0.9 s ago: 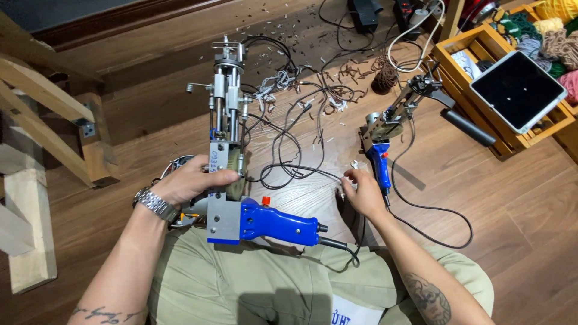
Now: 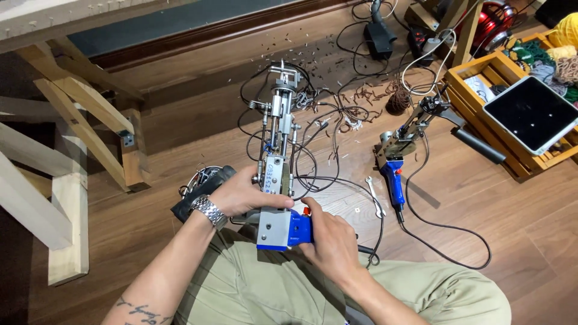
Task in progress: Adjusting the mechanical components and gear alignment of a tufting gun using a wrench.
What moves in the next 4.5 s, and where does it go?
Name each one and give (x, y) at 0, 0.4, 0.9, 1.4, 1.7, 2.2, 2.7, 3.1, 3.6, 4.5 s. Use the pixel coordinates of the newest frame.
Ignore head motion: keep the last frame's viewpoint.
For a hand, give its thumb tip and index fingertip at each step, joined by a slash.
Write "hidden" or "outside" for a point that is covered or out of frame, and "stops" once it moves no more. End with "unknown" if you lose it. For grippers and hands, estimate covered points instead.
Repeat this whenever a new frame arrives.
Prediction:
large silver tufting gun with blue handle: (276, 176) (284, 180) (287, 180) (274, 177) (279, 166) (288, 157) (297, 158) (294, 160) (291, 160) (289, 157)
left hand: (289, 204)/(279, 186) (296, 219)/(285, 168) (298, 203)/(290, 197) (285, 209)/(282, 185) (252, 160)/(271, 177) (264, 176)/(295, 170) (273, 175)/(308, 182) (276, 179)/(313, 194) (274, 179)/(312, 192) (260, 171)/(298, 176)
right hand: (303, 239)/(306, 202) (308, 244)/(312, 207) (315, 244)/(315, 207) (334, 233)/(317, 197) (337, 214)/(325, 176) (342, 196)/(327, 165) (327, 215)/(323, 176) (316, 162)/(314, 159) (314, 166)/(311, 164) (331, 164)/(326, 160)

